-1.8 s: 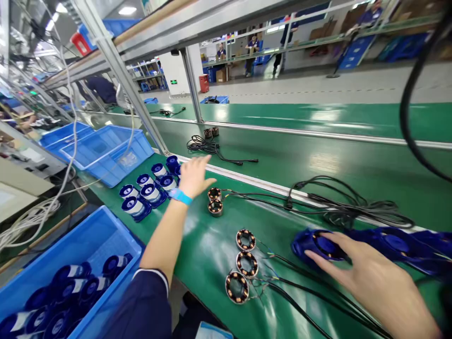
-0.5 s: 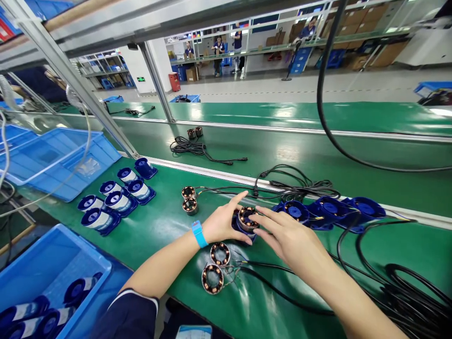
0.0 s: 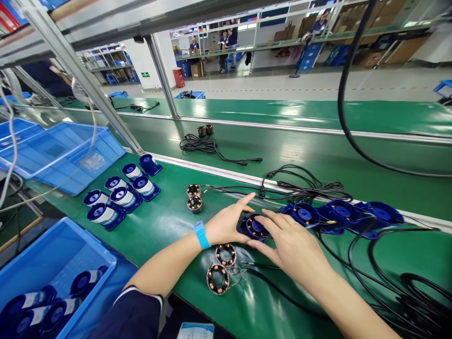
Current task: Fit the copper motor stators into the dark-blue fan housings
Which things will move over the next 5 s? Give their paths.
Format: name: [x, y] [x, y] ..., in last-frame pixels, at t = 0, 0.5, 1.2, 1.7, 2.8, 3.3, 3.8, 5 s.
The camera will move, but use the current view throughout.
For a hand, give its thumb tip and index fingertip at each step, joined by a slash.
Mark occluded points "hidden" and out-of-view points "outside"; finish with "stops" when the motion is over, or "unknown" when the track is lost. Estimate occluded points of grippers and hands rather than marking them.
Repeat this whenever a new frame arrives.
dark-blue fan housing: [254, 228] [255, 226] [261, 213] stops
dark-blue fan housing: [145, 187] [144, 183] [179, 232] [242, 241] [238, 241] [237, 238] [236, 235] [238, 239]
copper motor stator: [258, 226] [258, 223] [263, 209] stops
copper motor stator: [225, 254] [225, 254] [233, 231] [246, 238] [240, 238] stops
pair of copper motor stators: [205, 130] [205, 130] [205, 130] [205, 130] [205, 130] [255, 126] [221, 133] [181, 177]
bundle of black power cords: [199, 145] [199, 145] [199, 145] [199, 145] [199, 145] [199, 145] [265, 135] [268, 161]
left hand: [258, 248]/[255, 194] [180, 181]/[166, 161] [180, 243]/[186, 215] [257, 269]/[246, 204] [218, 148]/[217, 146] [244, 135]/[245, 127] [216, 147]/[213, 137] [197, 189]/[191, 176]
right hand: [251, 236]/[259, 217] [251, 228]/[258, 212] [237, 238]/[234, 234] [251, 249]/[249, 238] [238, 247]/[237, 229] unknown

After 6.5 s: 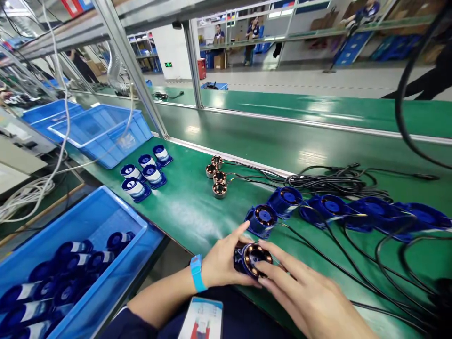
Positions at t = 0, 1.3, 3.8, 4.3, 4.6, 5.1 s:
dark-blue fan housing: [326, 209] [326, 209] [336, 207] [405, 239] outside outside
dark-blue fan housing: [285, 201] [285, 201] [306, 191] [367, 207] [423, 222] outside
dark-blue fan housing: [261, 220] [261, 220] [291, 213] [349, 232] [384, 239] [428, 240]
dark-blue fan housing: [249, 261] [248, 268] [271, 232] [318, 244] [345, 245] [373, 234]
dark-blue fan housing: [371, 215] [371, 215] [386, 225] outside outside outside
dark-blue fan housing: [424, 221] [424, 221] [424, 221] [426, 221] outside outside
copper motor stator: [288, 196] [288, 196] [310, 188] [371, 204] [431, 218] outside
copper motor stator: [263, 216] [263, 216] [294, 209] [353, 229] [390, 236] [431, 235]
copper motor stator: [257, 259] [250, 267] [273, 229] [322, 241] [351, 242] [379, 230]
bundle of black power cords: [427, 292] [427, 292] hidden hidden hidden outside
left hand: [263, 289]/[249, 222] [220, 247]/[222, 210] [263, 247]/[284, 197] [305, 258]/[344, 209] [328, 255]/[373, 215] [371, 246]/[427, 219]
right hand: [272, 278]/[256, 264] [251, 285]/[251, 257] unknown

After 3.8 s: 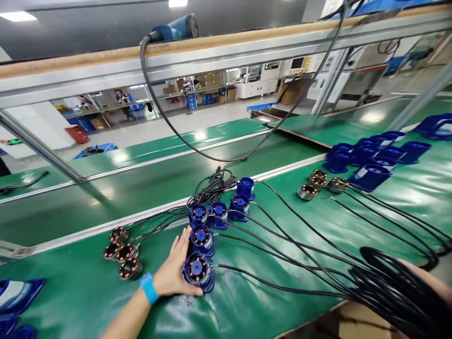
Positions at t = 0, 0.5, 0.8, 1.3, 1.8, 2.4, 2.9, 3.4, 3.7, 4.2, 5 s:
dark-blue fan housing: [218, 214] [251, 207] [272, 203] [289, 202] [305, 203] stops
dark-blue fan housing: [198, 216] [229, 202] [249, 193] [263, 188] [267, 186] stops
dark-blue fan housing: [201, 240] [233, 224] [247, 213] [253, 203] stops
dark-blue fan housing: [198, 272] [229, 248] [241, 234] [245, 217] [247, 214] [251, 212] stops
dark-blue fan housing: [239, 207] [274, 206] [293, 204] [310, 202] [316, 204] stops
dark-blue fan housing: [246, 188] [251, 191] [269, 186] [284, 185] [290, 186] stops
copper motor stator: [198, 212] [229, 199] [249, 189] [264, 184] [267, 182] stops
copper motor stator: [201, 235] [234, 220] [247, 209] [253, 199] [252, 196] stops
copper motor stator: [197, 268] [227, 245] [239, 229] [239, 213] [239, 210] stops
bundle of black power cords: hidden hidden hidden [377, 302] [380, 307] [367, 303] [386, 315] [407, 310] [387, 294] [382, 295] [382, 292]
left hand: [200, 297]/[189, 232] [227, 271]/[224, 210] [237, 250]/[236, 202] [244, 225]/[245, 194] [241, 217]/[253, 196] stops

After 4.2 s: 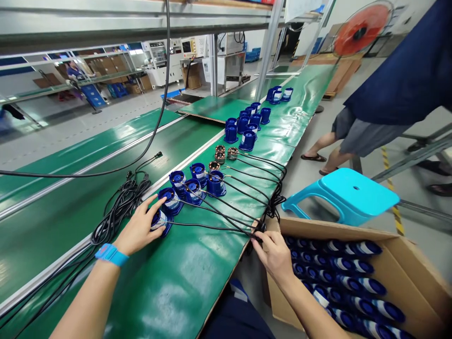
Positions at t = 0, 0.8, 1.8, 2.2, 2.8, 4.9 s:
copper motor stator: outside outside outside outside outside [90, 316]
pair of copper motor stators: outside outside outside outside outside [99, 276]
left hand: [164, 224]/[166, 199] [164, 225]/[167, 199] [197, 208]/[186, 175] [89, 300]/[34, 286] outside [65, 270]/[106, 246]
right hand: [255, 243]/[253, 238] [272, 217]/[272, 215] unknown

